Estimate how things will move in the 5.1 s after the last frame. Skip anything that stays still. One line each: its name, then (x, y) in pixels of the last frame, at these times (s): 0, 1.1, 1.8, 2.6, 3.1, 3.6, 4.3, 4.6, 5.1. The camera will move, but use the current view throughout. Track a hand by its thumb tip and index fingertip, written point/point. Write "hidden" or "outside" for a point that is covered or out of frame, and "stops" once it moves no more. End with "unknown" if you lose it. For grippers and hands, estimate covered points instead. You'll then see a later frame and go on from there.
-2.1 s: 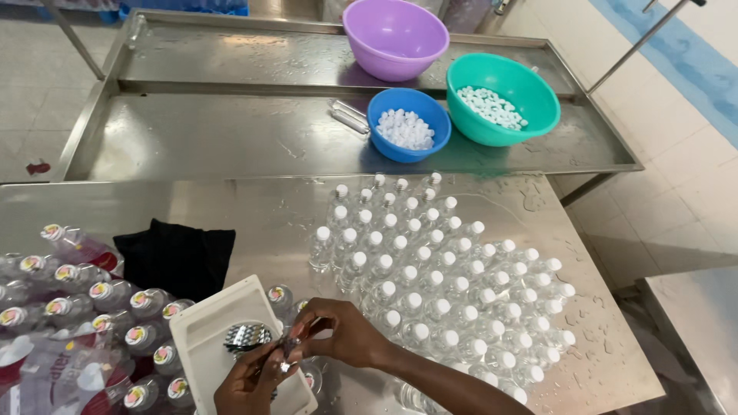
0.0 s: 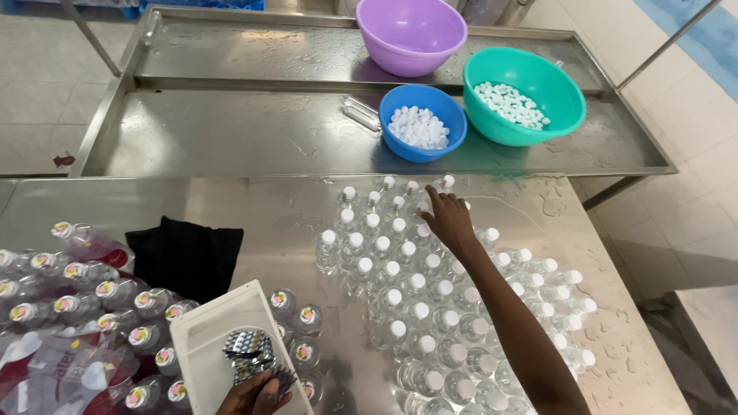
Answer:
bunch of shiny patterned shrink seals: hidden (275, 373) (260, 392) (272, 372) (257, 391) (235, 406) (234, 404) (234, 404) (257, 378)
clear shrink seal: hidden (331, 295) (374, 214) hidden hidden hidden hidden hidden hidden
clear shrink seal: hidden hidden hidden (292, 355) (339, 223) (343, 201) (352, 213) (348, 211) hidden
right hand: (416, 217)/(423, 194) (337, 294)/(333, 286) (373, 220)/(371, 213) (301, 362)/(300, 338) (340, 233)/(341, 225) (343, 205)/(342, 196) (350, 227)/(349, 213) (343, 227)/(343, 209) (289, 369)/(279, 342)

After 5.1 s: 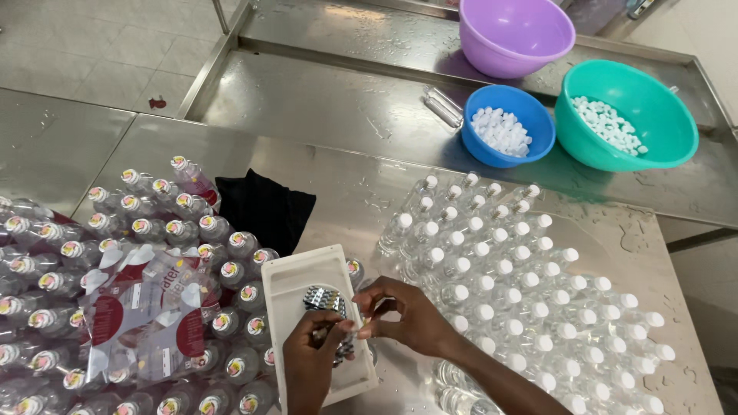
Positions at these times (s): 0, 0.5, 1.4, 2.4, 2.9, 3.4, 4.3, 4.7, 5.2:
bunch of shiny patterned shrink seals: (334, 334) (361, 333) (301, 355) (310, 353) (342, 336) (360, 335) (317, 345) (316, 340) (360, 326)
clear shrink seal: (355, 320) (379, 323) (409, 209) (408, 216) hidden hidden hidden hidden hidden
clear shrink seal: hidden hidden hidden hidden (363, 317) (392, 316) (439, 226) (436, 226) hidden
left hand: (350, 329)/(343, 327) (368, 337)/(368, 323) (312, 351)/(310, 347) (319, 353)/(317, 343) (351, 330)/(345, 324) (370, 337)/(366, 328) (324, 341)/(323, 335) (317, 341)/(322, 332) (376, 337)/(366, 322)
right hand: (368, 333)/(362, 307) (388, 324)/(388, 311) (414, 214)/(411, 208) (402, 230)/(405, 208) (369, 324)/(367, 302) (408, 309)/(410, 299) (434, 238)/(439, 236) (433, 237)/(439, 229) (380, 341)/(383, 320)

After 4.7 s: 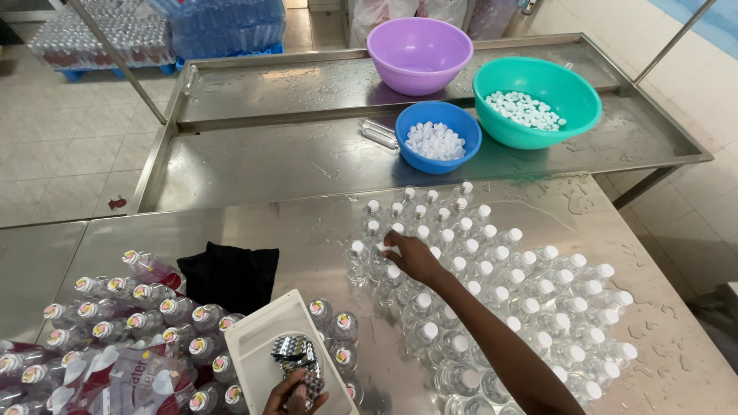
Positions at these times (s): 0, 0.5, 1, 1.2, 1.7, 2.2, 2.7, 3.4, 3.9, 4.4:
bunch of shiny patterned shrink seals: (300, 393) (327, 365) (344, 364) (343, 371) (326, 373) (330, 381) (333, 374) (355, 361) (346, 369) (341, 374)
clear shrink seal: hidden (343, 354) (373, 342) (362, 353) (424, 218) (426, 229) (424, 231) hidden hidden hidden
clear shrink seal: hidden hidden hidden hidden hidden hidden hidden (374, 343) (443, 228) (450, 236)
left hand: (299, 393)/(306, 382) (343, 370)/(333, 358) (360, 366)/(355, 363) (361, 366)/(355, 363) (333, 374)/(333, 370) (338, 378)/(338, 376) (339, 370)/(334, 369) (367, 359)/(363, 357) (351, 362)/(349, 365) (351, 370)/(348, 374)
right hand: (382, 259)/(386, 250) (342, 372)/(341, 352) (365, 358)/(366, 344) (369, 356)/(377, 349) (420, 225)/(428, 220) (428, 236)/(425, 227) (422, 246)/(421, 223) (378, 341)/(379, 329) (443, 233)/(442, 224) (453, 246)/(451, 241)

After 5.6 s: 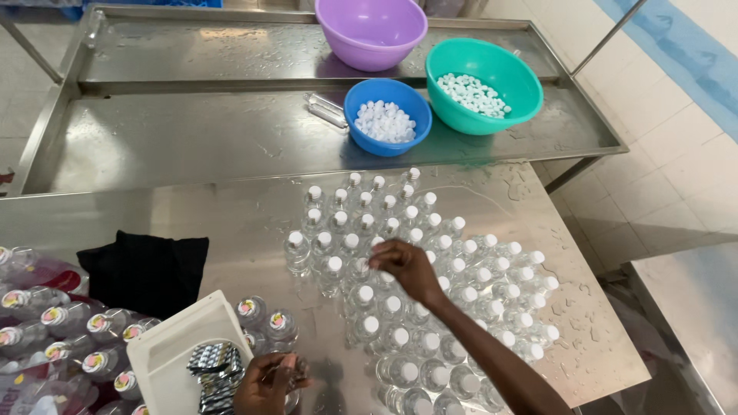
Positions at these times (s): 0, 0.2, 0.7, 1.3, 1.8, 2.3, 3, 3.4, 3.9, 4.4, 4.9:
bunch of shiny patterned shrink seals: (288, 372) (282, 377) (280, 381) (283, 383) (285, 374) (332, 344) (309, 366) (326, 366) (324, 366) hidden hidden
clear shrink seal: (368, 264) (411, 203) (415, 213) (414, 211) (412, 210) hidden hidden hidden hidden hidden hidden
clear shrink seal: hidden hidden hidden hidden hidden (346, 327) (445, 184) (438, 196) (435, 198) hidden hidden
clear shrink seal: hidden hidden hidden hidden hidden hidden hidden hidden hidden (341, 328) (357, 276)
left hand: (292, 365)/(290, 364) (285, 373)/(285, 369) (285, 373)/(284, 374) (287, 375)/(290, 375) (295, 367)/(293, 368) (340, 343)/(342, 336) (306, 376)/(304, 360) (327, 372)/(319, 356) (331, 371)/(324, 358) (336, 347)/(328, 341) (307, 375)/(308, 363)
right hand: (376, 269)/(375, 261) (410, 209)/(412, 202) (410, 221)/(414, 217) (408, 224)/(412, 214) (406, 222)/(407, 204) (343, 352)/(330, 317) (447, 186)/(448, 176) (440, 199)/(438, 191) (427, 208)/(436, 186) (352, 344)/(344, 320) (362, 279)/(360, 270)

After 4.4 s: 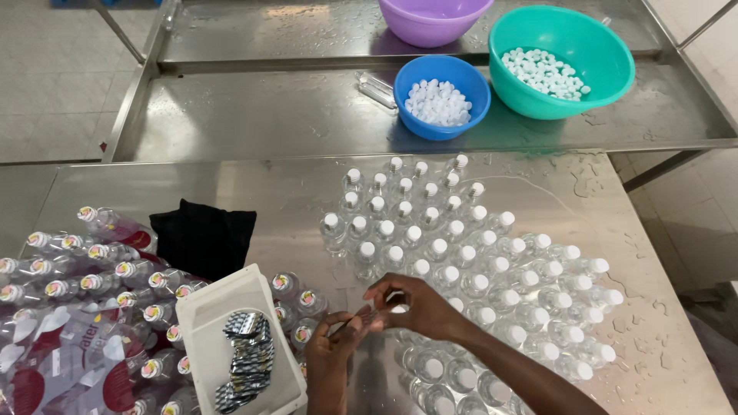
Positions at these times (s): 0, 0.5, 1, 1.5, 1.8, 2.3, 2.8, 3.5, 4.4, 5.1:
stack of shiny patterned shrink seals: hidden hidden hidden hidden hidden hidden hidden (255, 323) (255, 324) (265, 334)
clear shrink seal: (367, 314) (388, 263) (385, 213) (387, 221) (390, 225) (387, 225) (386, 226) hidden hidden hidden
left hand: (361, 331)/(354, 324) (331, 354)/(334, 341) (273, 372)/(280, 359) (262, 372)/(269, 359) (252, 364)/(259, 355) (232, 367)/(238, 358) (233, 367)/(240, 358) (215, 366)/(242, 317) (222, 347)/(243, 318) (237, 378)/(246, 355)
right hand: (374, 331)/(370, 306) (393, 266)/(392, 257) (387, 217)/(384, 211) (388, 227)/(386, 224) (386, 239)/(387, 226) (383, 240)/(390, 225) (379, 241)/(388, 219) (360, 283)/(362, 268) (252, 358)/(254, 348) (265, 347)/(271, 327)

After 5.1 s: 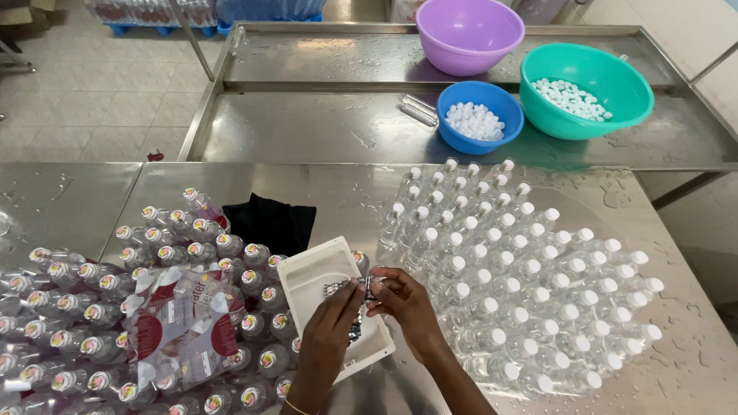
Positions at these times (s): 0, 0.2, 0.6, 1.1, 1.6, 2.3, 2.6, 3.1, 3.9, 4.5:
stack of shiny patterned shrink seals: (364, 288) (387, 295) (436, 335) (477, 373) (432, 345) (397, 362) (402, 364) (428, 379) (429, 370) (430, 364)
clear shrink seal: hidden hidden hidden (511, 369) (492, 303) (479, 225) (464, 223) (469, 227) (464, 225) hidden
left hand: (351, 316)/(363, 294) (357, 327)/(373, 301) (440, 345)/(444, 326) (494, 386)/(489, 372) (444, 356)/(441, 347) (401, 370)/(399, 358) (410, 371)/(409, 361) (438, 382)/(435, 371) unknown
right hand: (375, 291)/(373, 279) (397, 303)/(395, 286) (457, 342)/(446, 330) (524, 385)/(521, 362) (496, 311)/(490, 297) (474, 229)/(476, 223) (459, 232)/(464, 219) (463, 236)/(464, 220) (466, 236)/(461, 215) (456, 346)/(444, 330)

